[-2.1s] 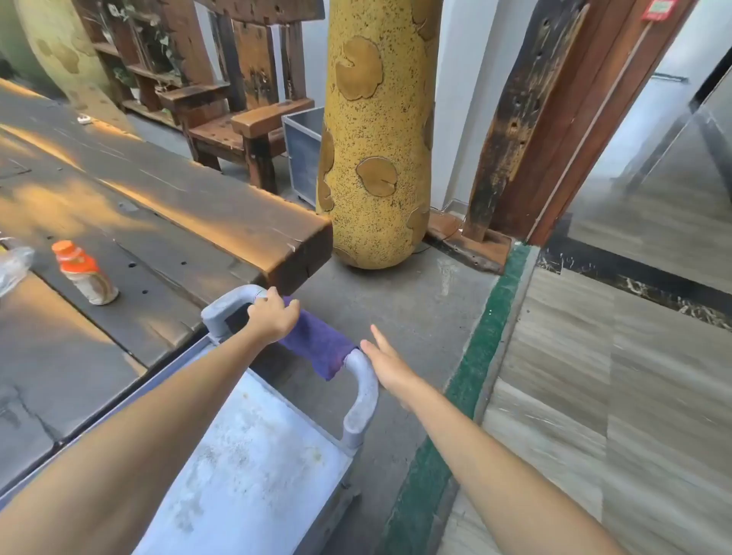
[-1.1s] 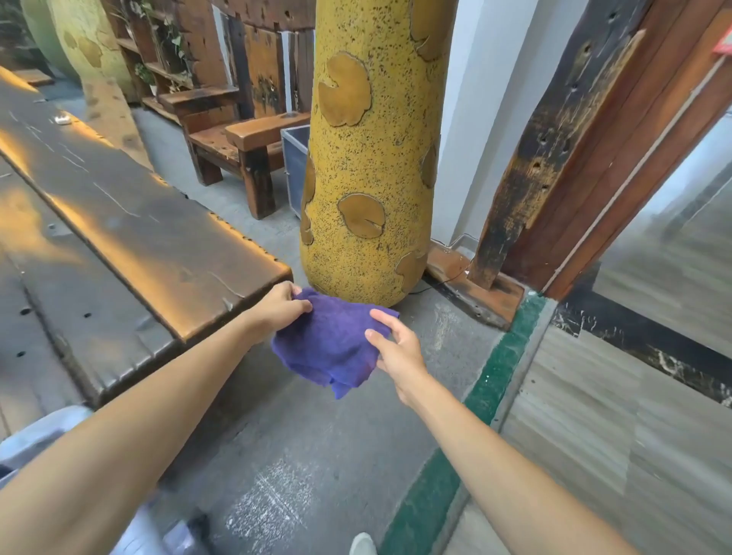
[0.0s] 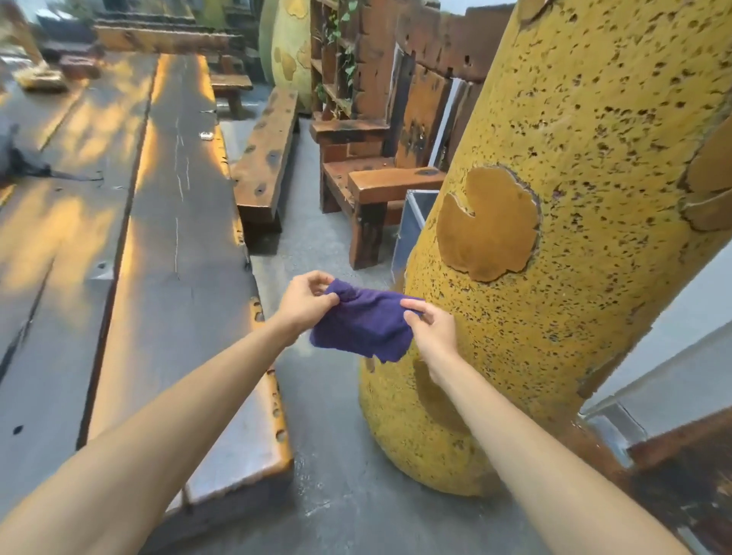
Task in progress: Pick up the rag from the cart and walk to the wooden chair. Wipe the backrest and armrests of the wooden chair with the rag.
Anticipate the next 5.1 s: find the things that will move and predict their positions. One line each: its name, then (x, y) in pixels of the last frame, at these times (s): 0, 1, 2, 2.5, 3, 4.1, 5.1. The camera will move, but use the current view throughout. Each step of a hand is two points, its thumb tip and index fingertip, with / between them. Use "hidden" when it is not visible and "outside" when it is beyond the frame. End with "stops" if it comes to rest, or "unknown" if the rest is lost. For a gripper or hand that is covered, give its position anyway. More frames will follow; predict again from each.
purple rag: (366, 322) (276, 200) (321, 89) (336, 58) (363, 38) (395, 25) outside
left hand: (332, 300)/(337, 289) (252, 186)/(254, 185) (307, 73)/(306, 74) (328, 43)/(328, 43) (356, 25)/(356, 25) (386, 26)/(385, 25) outside
right hand: (407, 318)/(398, 305) (306, 185)/(301, 185) (342, 84)/(339, 86) (353, 55)/(352, 51) (379, 35)/(377, 32) (391, 27)/(393, 16) outside

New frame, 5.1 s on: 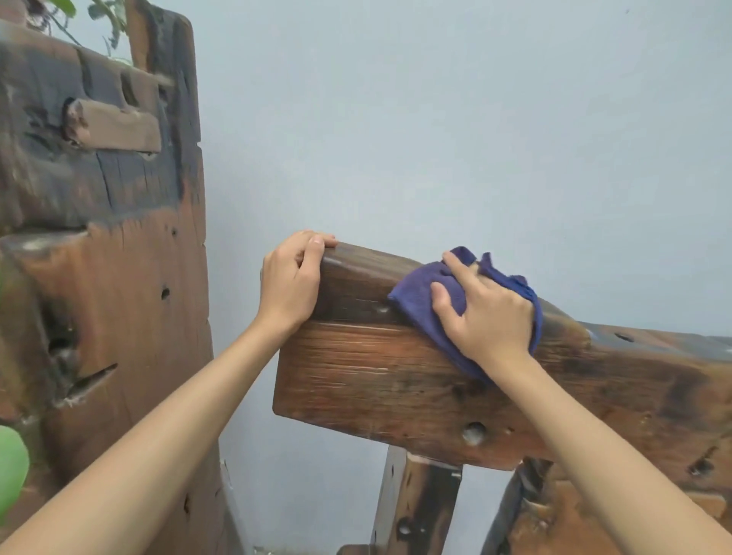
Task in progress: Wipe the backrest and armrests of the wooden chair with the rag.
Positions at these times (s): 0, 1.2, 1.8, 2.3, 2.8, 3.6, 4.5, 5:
purple rag: (463, 307) (348, 553) outside outside outside (613, 510) (456, 308) (406, 316)
left hand: (313, 237)/(337, 247) (263, 481)/(260, 469) (275, 553)/outside outside (538, 523)/(515, 508) (638, 475)/(620, 428) (350, 238)/(340, 250) (329, 234)/(344, 243)
right hand: (441, 279)/(450, 252) outside/(324, 542) outside outside (556, 504)/(516, 503) (630, 480)/(612, 486) (434, 265)/(422, 265) (355, 313)/(357, 265)

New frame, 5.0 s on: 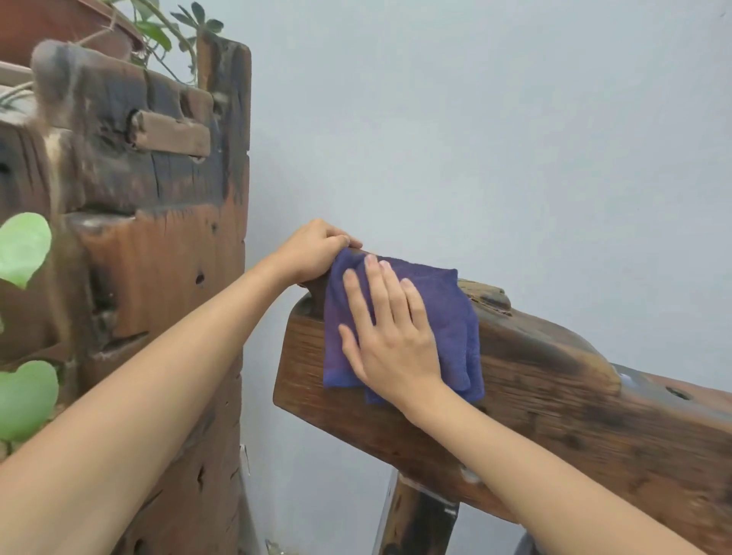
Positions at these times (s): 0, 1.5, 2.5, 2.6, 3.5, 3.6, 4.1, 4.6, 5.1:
purple rag: (403, 326) (460, 458) (418, 302) (435, 308) (513, 359) (489, 396) (504, 371) (499, 318) (545, 374)
left hand: (343, 239)/(360, 249) (341, 247)/(350, 243) (332, 243)/(350, 249) (332, 242)/(350, 250) (430, 270)/(406, 275) (430, 271)/(406, 281) (418, 277)/(397, 296) (420, 274)/(404, 287) (417, 272)/(400, 288)
right hand: (352, 316)/(359, 269) (429, 457)/(430, 408) (406, 258)/(400, 262) (426, 267)/(426, 263) (497, 350)/(525, 306) (469, 404)/(494, 351) (492, 364)/(503, 306) (515, 270)/(519, 308) (525, 370)/(549, 318)

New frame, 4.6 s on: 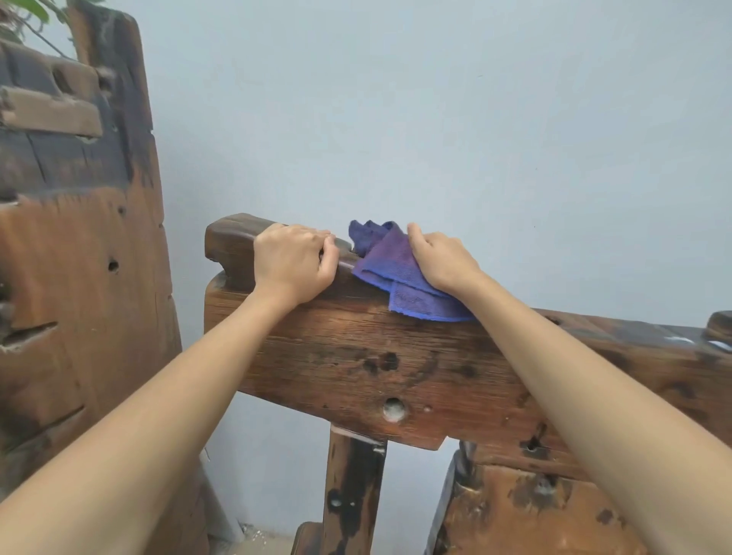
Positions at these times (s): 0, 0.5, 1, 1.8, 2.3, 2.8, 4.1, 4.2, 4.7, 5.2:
purple rag: (404, 272) (439, 315) (415, 423) (652, 408) (576, 378) (444, 404) outside (718, 440) (577, 412) (521, 258)
left hand: (325, 238)/(317, 252) (323, 236)/(313, 254) (418, 260)/(385, 266) (434, 267)/(401, 253) (447, 273)/(405, 261) (440, 272)/(425, 272) (469, 272)/(451, 282) (468, 272)/(448, 280) (469, 271)/(449, 276) (475, 259)/(451, 273)
right hand: (414, 228)/(420, 262) (422, 313)/(440, 266) (406, 436)/(388, 397) (637, 411)/(664, 372) (544, 365)/(578, 370) (436, 422)/(422, 380) outside (697, 431)/(718, 432) (538, 413)/(589, 379) (532, 260)/(510, 255)

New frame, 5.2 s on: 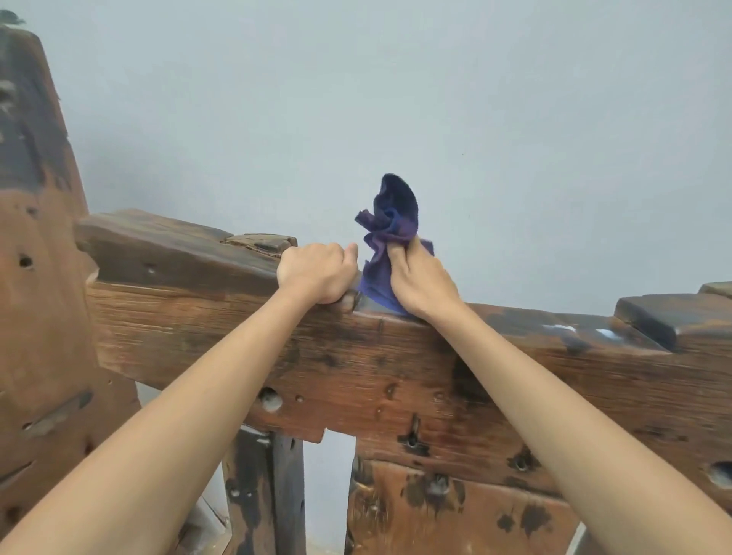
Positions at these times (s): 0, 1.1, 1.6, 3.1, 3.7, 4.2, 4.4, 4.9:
purple rag: (392, 243) (574, 450) (463, 359) (407, 321) (463, 309) (414, 325) (539, 414) (345, 429)
left hand: (347, 245)/(337, 262) (352, 257)/(332, 275) (348, 258)/(332, 273) (348, 261)/(335, 273) (349, 252)/(330, 272) (347, 258)/(332, 270) stops
right hand: (394, 244)/(389, 241) (585, 464)/(578, 416) (455, 376)/(445, 329) (412, 336)/(402, 290) (453, 288)/(459, 297) (428, 361)/(404, 319) (543, 439)/(533, 414) (360, 461)/(341, 438)

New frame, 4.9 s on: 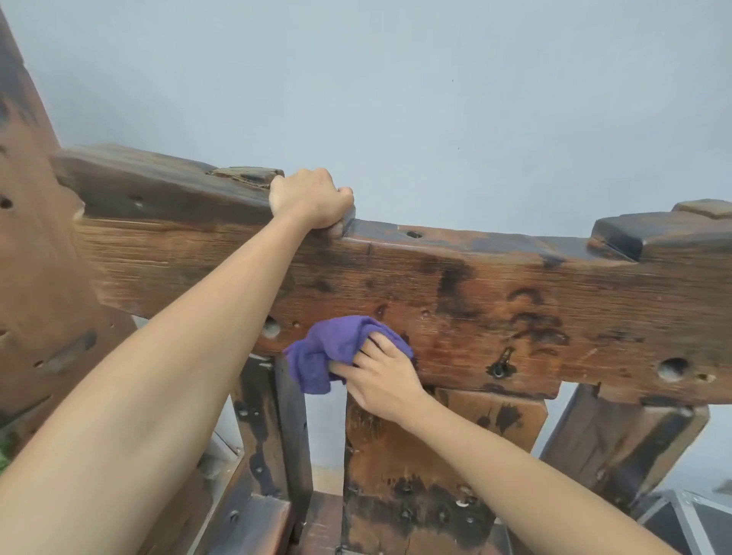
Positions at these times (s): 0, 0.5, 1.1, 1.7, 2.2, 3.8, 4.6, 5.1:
purple rag: (341, 351) (494, 299) (494, 269) (465, 271) (539, 292) (647, 328) outside (724, 233)
left hand: (336, 190)/(321, 205) (335, 194)/(322, 212) (334, 192)/(321, 207) (333, 195)/(323, 208) (502, 231)/(478, 247) (587, 239)/(539, 245) (593, 237)/(538, 246) (585, 237)/(538, 248)
right hand: (355, 377)/(337, 359) (494, 320)/(488, 301) (471, 283)/(475, 248) (466, 279)/(474, 235) (553, 307)/(554, 260) (606, 334)/(616, 313) outside (713, 202)/(686, 190)

